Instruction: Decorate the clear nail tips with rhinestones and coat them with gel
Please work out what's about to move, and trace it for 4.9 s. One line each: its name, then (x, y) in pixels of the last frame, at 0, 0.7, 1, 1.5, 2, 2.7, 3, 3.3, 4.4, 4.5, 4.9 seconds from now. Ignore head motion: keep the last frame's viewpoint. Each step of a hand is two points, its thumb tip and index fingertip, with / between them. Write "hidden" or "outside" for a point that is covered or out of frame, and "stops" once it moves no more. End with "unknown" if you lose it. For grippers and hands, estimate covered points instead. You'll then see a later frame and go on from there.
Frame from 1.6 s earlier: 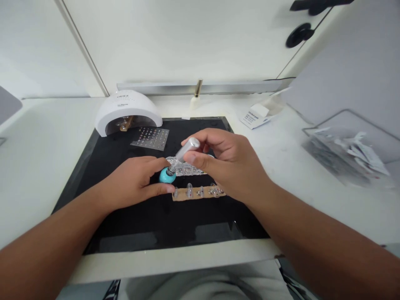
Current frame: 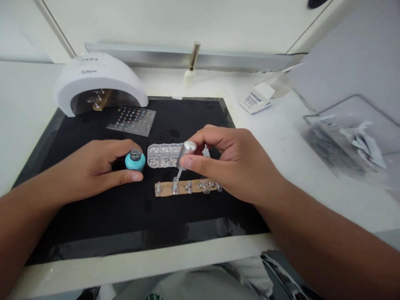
right hand: (204, 158)/(214, 162) (199, 162)/(211, 167) (199, 162)/(209, 166) (206, 161)/(211, 164) (202, 158)/(211, 162) (202, 154)/(215, 161) (200, 157)/(212, 163) (200, 161)/(211, 166) (198, 165)/(211, 171) (198, 165)/(211, 171) (199, 169)/(213, 174)

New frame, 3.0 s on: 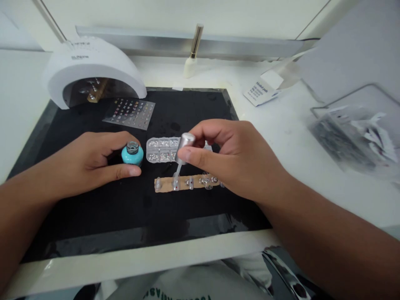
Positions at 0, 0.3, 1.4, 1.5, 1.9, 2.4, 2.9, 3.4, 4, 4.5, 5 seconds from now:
silver cap with gel brush: (184, 148) (184, 151) (183, 153) (183, 153) (182, 155) (183, 154) (183, 152) (182, 152) (177, 155) stops
right hand: (201, 151)/(213, 157) (201, 155)/(212, 160) (198, 159)/(212, 166) (199, 159)/(213, 166) (199, 164)/(214, 168) (199, 162)/(213, 168) (199, 156)/(214, 164) (198, 159)/(212, 165) (194, 160)/(206, 166) stops

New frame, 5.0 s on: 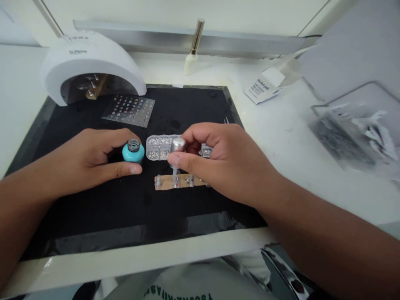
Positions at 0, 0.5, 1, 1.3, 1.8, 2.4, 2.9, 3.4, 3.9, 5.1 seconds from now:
silver cap with gel brush: (177, 151) (181, 143) (182, 148) (182, 144) (180, 147) (179, 148) (181, 141) (181, 143) (183, 138) (181, 141)
right hand: (192, 155)/(208, 163) (196, 146)/(214, 153) (200, 153)/(215, 159) (199, 146)/(217, 155) (200, 151)/(212, 158) (196, 149)/(211, 159) (199, 141)/(217, 152) (201, 147)/(216, 153) (202, 139)/(217, 148) (202, 144)/(217, 152)

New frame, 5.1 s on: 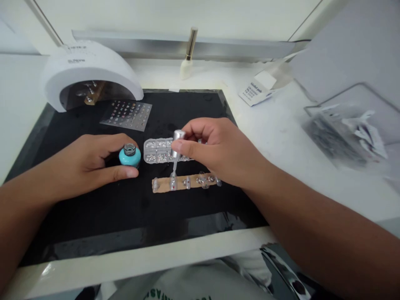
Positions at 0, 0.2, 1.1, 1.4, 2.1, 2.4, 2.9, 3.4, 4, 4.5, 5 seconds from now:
turquoise gel bottle: (129, 156) (129, 156) (120, 154) (123, 154) (127, 152) stops
silver cap with gel brush: (177, 144) (179, 141) (179, 148) (188, 146) (192, 145) (191, 149) (195, 148) (194, 159) (193, 157) (193, 154) (193, 151)
left hand: (169, 170)/(166, 162) (168, 170)/(166, 162) (167, 163)/(165, 160) (165, 164)/(164, 159) (162, 165)/(164, 159) (164, 165)/(164, 160) (163, 164)/(164, 160) (166, 161)/(165, 159) (164, 161)/(165, 159) stops
right hand: (199, 147)/(213, 155) (199, 144)/(213, 150) (215, 150)/(213, 149) (214, 148)/(213, 150) (209, 144)/(214, 148) (210, 149)/(213, 152) (214, 150)/(213, 153) (215, 163)/(211, 161) (212, 162)/(209, 160) (215, 159)/(210, 158) (216, 156)/(211, 154)

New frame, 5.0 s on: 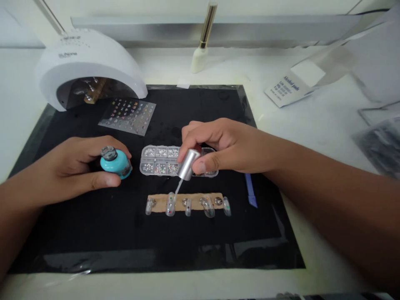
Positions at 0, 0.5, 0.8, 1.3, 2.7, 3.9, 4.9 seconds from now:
silver cap with gel brush: (188, 166) (189, 175) (188, 169) (188, 163) (188, 169) (188, 175) (189, 174)
right hand: (214, 176)/(211, 169) (215, 188)/(210, 177) (215, 180)/(210, 173) (214, 171)/(209, 167) (213, 176)/(208, 171) (213, 190)/(208, 176) (212, 188)/(209, 176)

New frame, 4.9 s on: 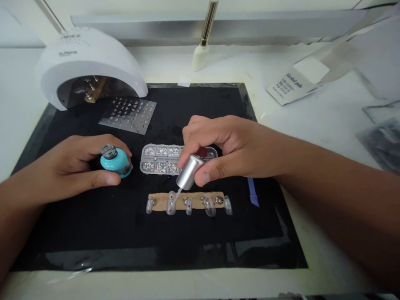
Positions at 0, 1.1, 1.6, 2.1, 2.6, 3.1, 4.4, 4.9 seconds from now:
turquoise gel bottle: (116, 161) (112, 159) (103, 154) (113, 153) (103, 165) (101, 165) (112, 147) (112, 147)
silver cap with gel brush: (189, 172) (189, 160) (190, 178) (202, 165) hidden (153, 128) (202, 176) (207, 169)
left hand: (156, 174)/(160, 168) (155, 173)/(159, 166) (158, 166)/(158, 161) (161, 165)/(160, 159) (170, 175)/(166, 165) (166, 173)/(161, 165) (151, 159)/(146, 158) (151, 158)/(147, 157)
right hand: (212, 186)/(210, 174) (219, 170)/(215, 164) (240, 198)/(233, 182) (251, 172)/(237, 168) unknown

